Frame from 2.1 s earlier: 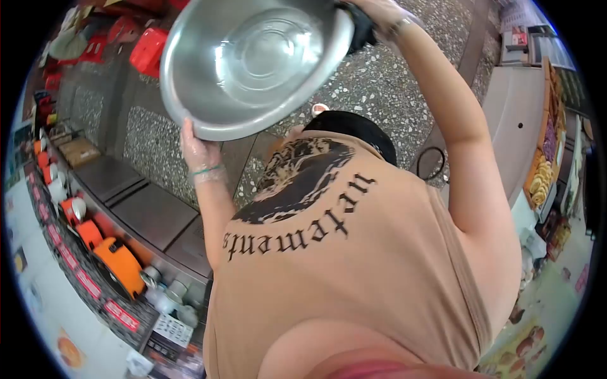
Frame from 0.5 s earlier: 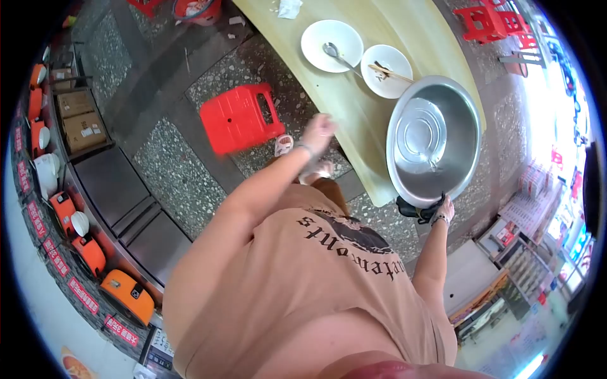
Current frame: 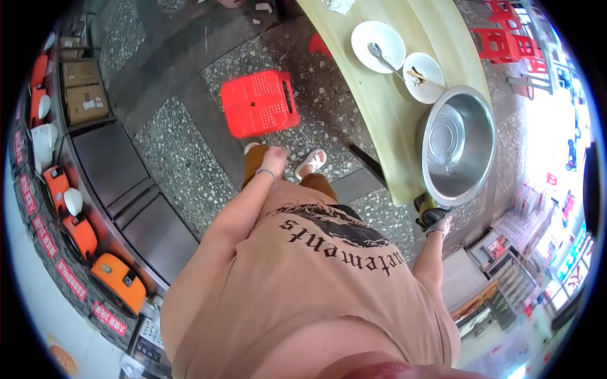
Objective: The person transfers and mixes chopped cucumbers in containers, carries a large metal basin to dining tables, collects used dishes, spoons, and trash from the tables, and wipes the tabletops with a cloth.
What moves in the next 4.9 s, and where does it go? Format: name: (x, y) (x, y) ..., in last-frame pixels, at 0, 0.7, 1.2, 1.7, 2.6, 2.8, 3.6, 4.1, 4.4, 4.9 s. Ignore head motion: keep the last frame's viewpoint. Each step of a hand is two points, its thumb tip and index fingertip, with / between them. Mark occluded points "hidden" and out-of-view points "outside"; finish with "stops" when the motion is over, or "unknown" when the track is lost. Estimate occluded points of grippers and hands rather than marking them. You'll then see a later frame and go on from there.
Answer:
yellow and gray cloth: (429, 210) (313, 132) (342, 133) (350, 154) (407, 123) (407, 63) (358, 40) (362, 48) (335, 22) (311, 62)
white bowl: (423, 78) (423, 78) (423, 78) (404, 118) outside outside (289, 52) (287, 42) (288, 41) (280, 53)
pair of wooden chopsticks: (426, 81) (426, 81) (426, 81) (426, 81) (402, 5) outside (297, 56) (296, 43) (302, 49) (295, 37)
crumpled white napkin: (340, 5) (340, 5) (340, 5) (340, 5) (340, 5) (340, 5) (327, 36) (302, 58) (306, 50) (288, 82)
small tissue wad: hidden outside outside outside outside outside outside outside outside (268, 52)
left hand: (290, 149)/(286, 150) (208, 102)/(206, 103) (277, 60)/(277, 54) (393, 106)/(390, 109) (359, 9)/(362, 9) (287, 2)/outside (277, 90)/(272, 79) (282, 82)/(274, 74) (282, 82)/(275, 72) (281, 87)/(276, 79)
right hand: (450, 212)/(441, 212) (307, 131)/(312, 134) (362, 124)/(361, 127) (349, 156)/(371, 162) (414, 120)/(433, 117) (419, 50)/(432, 56) (352, 52)/(371, 48) (366, 45)/(376, 46) (336, 34)/(344, 26) (301, 74)/(304, 58)

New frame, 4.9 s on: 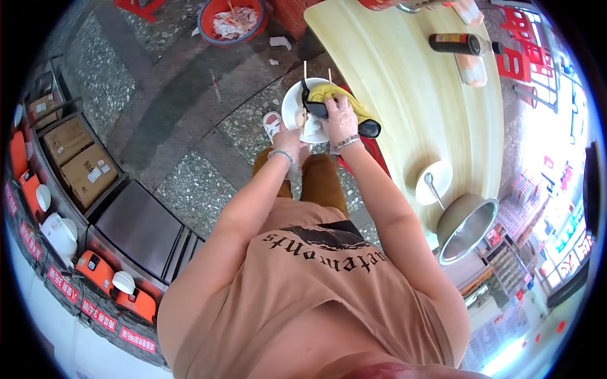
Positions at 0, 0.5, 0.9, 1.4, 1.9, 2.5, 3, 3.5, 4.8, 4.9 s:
large metal basin: (468, 228) (468, 228) (468, 228) (468, 228) (468, 228) (468, 228) (468, 228) (468, 228) (446, 211) (447, 216)
yellow and gray cloth: (334, 104) (263, 54) (274, 49) (237, 50) (267, 43) (352, 43) (357, 27) hidden (288, 9) (292, 17)
white bowl: (308, 110) (254, 70) (234, 53) (230, 42) (208, 46) (207, 34) (386, 93) (486, 129) (441, 202) (441, 202)
white bowl: (433, 182) (433, 182) (433, 182) (433, 182) (433, 182) (433, 182) (403, 134) (430, 179) (434, 219) (434, 219)
metal spoon: (433, 189) (433, 189) (433, 189) (433, 189) (433, 189) (433, 189) (433, 189) (466, 210) (445, 207) (445, 207)
pair of wooden chopsticks: (315, 74) (249, 29) (250, 24) (250, 24) (250, 24) hidden hidden hidden hidden hidden
crumpled white napkin: (313, 129) (263, 80) (241, 46) hidden hidden hidden hidden hidden hidden hidden
small tissue wad: (301, 118) (243, 74) hidden hidden hidden hidden hidden hidden hidden hidden
left hand: (302, 126)/(294, 113) (254, 83)/(247, 77) (230, 65)/(217, 56) (223, 67)/(221, 52) (202, 71)/(189, 54) (184, 60)/(193, 49) (340, 80)/(345, 76) (443, 76)/(441, 71) (297, 4)/outside (301, 12)/outside
right hand: (324, 116)/(326, 99) (275, 63)/(273, 47) (280, 50)/(287, 38) (238, 60)/(238, 48) (273, 49)/(279, 40) (356, 51)/(370, 53) (389, 146)/(390, 154) (419, 198)/(417, 191) (430, 244)/(440, 253) (425, 253)/(430, 265)

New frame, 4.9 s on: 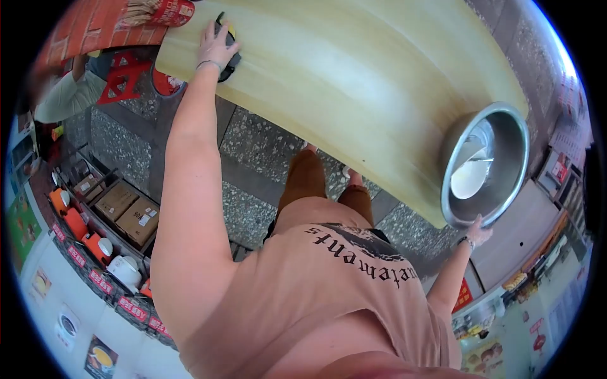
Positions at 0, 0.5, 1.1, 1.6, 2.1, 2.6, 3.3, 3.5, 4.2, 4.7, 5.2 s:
large metal basin: (486, 165) (477, 162) (435, 120) (396, 75) (314, 69) (233, 92) (277, 133) (292, 145) (393, 97) (465, 49) (457, 40)
yellow and gray cloth: (228, 49) (325, 103) (357, 137) (351, 145) (381, 119) (382, 113) (407, 77) (442, 64) (439, 95) (497, 64) (474, 45)
white bowl: (467, 156) (467, 156) (431, 109) (390, 69) (342, 87) hidden hidden hidden hidden hidden hidden
white bowl: (469, 178) (469, 178) (428, 112) (398, 90) (299, 61) (222, 88) (258, 125) (271, 140) (365, 88) (436, 39) (418, 30)
metal spoon: (477, 159) (477, 159) (431, 101) (400, 78) (315, 54) (219, 73) (252, 111) (265, 126) (362, 71) (432, 25) (411, 15)
left hand: (236, 39)/(222, 21) (328, 121)/(334, 99) (368, 115)/(365, 96) (316, 46)/(306, 41) (230, 89)/(223, 82) (195, 148)/(191, 150) (236, 186)/(226, 183) (255, 201)/(245, 198) (311, 136)/(299, 131) (362, 79)/(348, 82) (341, 72)/(328, 72)
right hand: (480, 215)/(490, 227) (463, 215)/(461, 212) (438, 177)/(429, 168) (347, 147)/(348, 137) (363, 140)/(365, 135) (374, 137)/(371, 131) (402, 102)/(397, 91) (425, 75)/(431, 62) (424, 75)/(421, 70) (478, 43)/(472, 43) (459, 22)/(447, 18)

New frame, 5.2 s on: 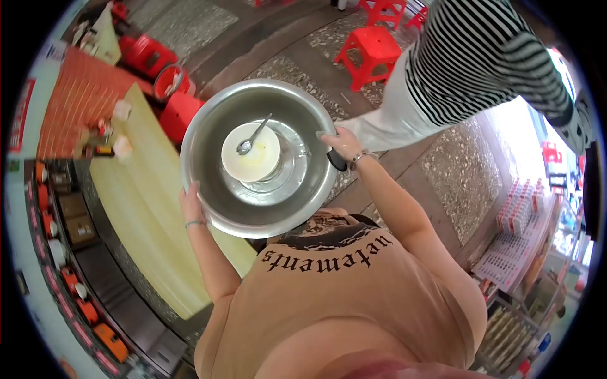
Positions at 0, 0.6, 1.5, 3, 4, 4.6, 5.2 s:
large metal basin: (260, 158) (273, 86) (312, 59) (272, 27) (290, 10) stops
yellow and gray cloth: (338, 158) (350, 103) (384, 100) (329, 53) (397, 123) stops
white bowl: (250, 152) (270, 68) (314, 38) (303, 12) (328, 9) stops
metal spoon: (252, 137) (285, 26) (334, 5) outside (397, 16) hidden hidden
crumpled clear plastic wrapper: hidden hidden hidden (445, 63) (492, 133) (503, 241) (487, 154)
small white tissue wad: hidden hidden (458, 233) (458, 233) (458, 233) (458, 233) (460, 220)
left hand: (195, 181)/(196, 178) (215, 52)/(214, 58) outside/(254, 6) outside (360, 51)/(353, 46) (460, 200)/(459, 192) (460, 195)/(460, 190)
right hand: (322, 136)/(322, 133) (347, 30)/(345, 39) (398, 25)/(393, 28) outside (465, 123)/(471, 119) (495, 239)/(497, 238) (477, 154)/(476, 152)

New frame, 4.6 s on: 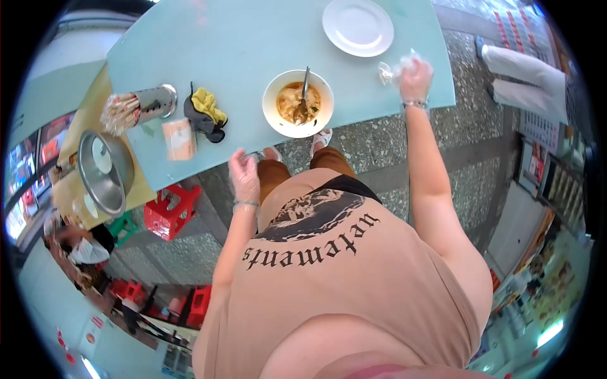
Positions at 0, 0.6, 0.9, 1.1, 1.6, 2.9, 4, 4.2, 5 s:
crumpled clear plastic wrapper: (410, 66) (212, 58) (248, 52) (342, 60) (529, 108) hidden hidden hidden hidden
small white tissue wad: (385, 72) (364, 66) (353, 63) (345, 61) (478, 88) hidden hidden hidden hidden
white soup bowl: (298, 103) (292, 107) (293, 101) (276, 111) (423, 106) (419, 85) (466, 86) (464, 86) (193, 276)
metal spoon: (303, 97) (298, 106) (297, 95) (279, 101) (439, 98) (410, 60) (480, 82) (484, 95) (182, 309)
white plate: (358, 27) (358, 27) (358, 27) (358, 27) (358, 27) (358, 27) (358, 27) (358, 27) (175, 149)
left hand: (252, 159)/(244, 151) (262, 131)/(263, 117) (271, 124)/(270, 110) (273, 133)/(270, 118) (490, 132)/(480, 116) (449, 97)/(444, 93) (518, 130)/(513, 119) (536, 168)/(531, 152) (195, 357)/(192, 350)
right hand: (400, 69)/(404, 61) (226, 57)/(225, 55) (256, 57)/(263, 52) (344, 59)/(349, 56) (519, 103)/(517, 101) (437, 73)/(432, 71) (526, 87)/(517, 83) (551, 129)/(541, 112) (170, 300)/(167, 287)

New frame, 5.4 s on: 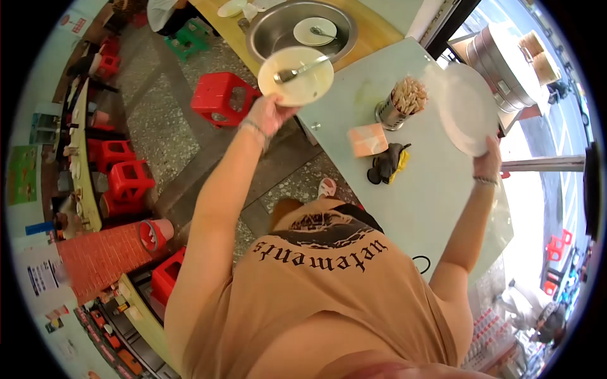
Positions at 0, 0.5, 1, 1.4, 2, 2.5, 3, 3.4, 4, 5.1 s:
yellow and gray cloth: (389, 163) (389, 163) (389, 163) (437, 123) (461, 241) (485, 235) (509, 291) (495, 283) (461, 222) (426, 184)
white soup bowl: (296, 76) (304, 23) (322, 23) stops
metal spoon: (296, 71) (300, 4) (336, 13) stops
white plate: (468, 109) (334, 18) (422, 110) stops
orange and white tissue pack: (368, 139) (368, 139) (368, 139) (368, 139) (464, 199) (481, 203) stops
left hand: (282, 96)/(288, 91) outside outside (399, 87)/(408, 82) (455, 202)/(465, 196) (457, 238)/(466, 233) (469, 258)/(478, 248) (473, 284)/(478, 272) (417, 267)/(415, 252) (290, 157)/(281, 143)
right hand: (488, 137)/(487, 127) outside (360, 19)/(366, 18) (425, 120)/(432, 118) (461, 245)/(463, 241) (481, 237)/(483, 234) (505, 284)/(506, 283) (488, 289)/(495, 285) (455, 233)/(462, 222) (429, 193)/(430, 189)

